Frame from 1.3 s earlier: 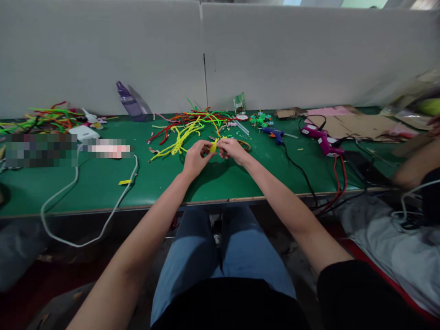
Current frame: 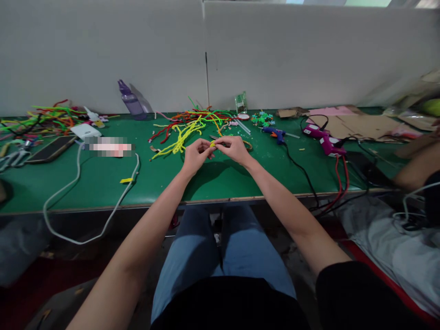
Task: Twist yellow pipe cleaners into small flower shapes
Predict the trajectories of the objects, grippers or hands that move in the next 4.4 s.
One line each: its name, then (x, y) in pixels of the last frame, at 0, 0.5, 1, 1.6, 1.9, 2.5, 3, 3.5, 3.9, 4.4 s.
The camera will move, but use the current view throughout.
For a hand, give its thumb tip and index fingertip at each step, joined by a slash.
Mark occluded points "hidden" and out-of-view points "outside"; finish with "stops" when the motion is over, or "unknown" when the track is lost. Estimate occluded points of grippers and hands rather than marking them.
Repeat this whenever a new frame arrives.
right hand: (217, 145)/(212, 146) (216, 146)/(214, 149) (215, 146)/(215, 151) (215, 142)/(218, 146) (217, 141)/(222, 145) (217, 142)/(219, 146) (216, 141)/(218, 146) (215, 143)/(214, 143) (215, 143)/(215, 145) (215, 144)/(215, 147)

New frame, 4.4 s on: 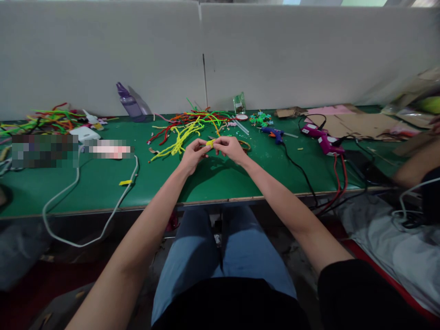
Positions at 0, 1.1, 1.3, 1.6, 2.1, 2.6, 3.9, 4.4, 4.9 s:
left hand: (211, 147)/(207, 146) (213, 154)/(214, 140) (212, 154)/(214, 142) (213, 155)/(214, 142) (214, 157)/(215, 142) (213, 156)/(215, 144) (207, 151)/(208, 148) (212, 150)/(211, 149) (210, 151)/(212, 150)

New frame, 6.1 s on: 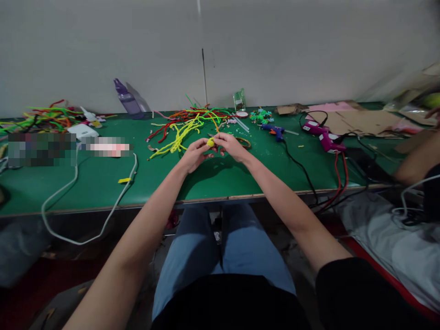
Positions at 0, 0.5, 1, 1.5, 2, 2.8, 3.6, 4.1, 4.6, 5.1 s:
left hand: (212, 145)/(213, 145) (212, 148)/(213, 146) (211, 147)/(212, 145) (211, 147)/(209, 146) (212, 146)/(210, 145) (214, 146)/(210, 146) (213, 147)/(210, 148) (210, 141)/(206, 145) stops

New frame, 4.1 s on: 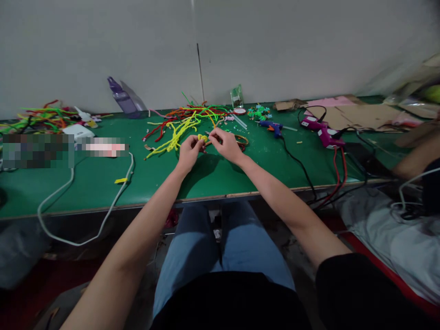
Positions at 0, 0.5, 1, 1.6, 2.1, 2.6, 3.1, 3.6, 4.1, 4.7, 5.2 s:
left hand: (206, 139)/(203, 143) (206, 139)/(200, 143) (204, 139)/(199, 144) (208, 142)/(201, 145) (208, 144)/(201, 146) (207, 142)/(202, 142) (209, 143)/(204, 144) (209, 143)/(206, 141) (212, 147)/(205, 143) (213, 148)/(204, 143) (209, 140)/(208, 145)

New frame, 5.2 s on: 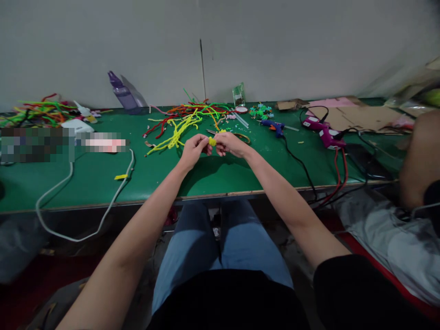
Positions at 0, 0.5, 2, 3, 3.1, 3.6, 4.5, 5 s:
left hand: (210, 137)/(209, 143) (213, 141)/(211, 144) (210, 143)/(202, 142) (213, 144)/(206, 146) (213, 144)/(206, 146) (216, 148)/(205, 149) (211, 141)/(205, 142) (206, 140)/(199, 142)

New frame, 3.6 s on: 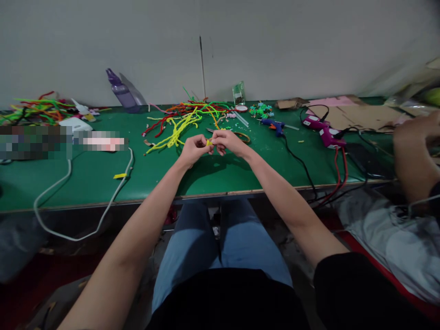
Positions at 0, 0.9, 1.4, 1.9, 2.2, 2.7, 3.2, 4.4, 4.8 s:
left hand: (216, 147)/(204, 148) (211, 140)/(205, 141) (206, 139)/(199, 141) (215, 143)/(207, 142) (213, 141)/(209, 142) (212, 139)/(209, 144) (209, 138)/(206, 141) (212, 142)/(209, 143) (212, 140)/(211, 141)
right hand: (211, 142)/(215, 144) (212, 138)/(218, 139) (216, 137)/(222, 137) (209, 140)/(215, 140) (209, 138)/(215, 140) (209, 137)/(214, 139) (208, 137)/(212, 137) (210, 141)/(213, 141) (212, 138)/(216, 140)

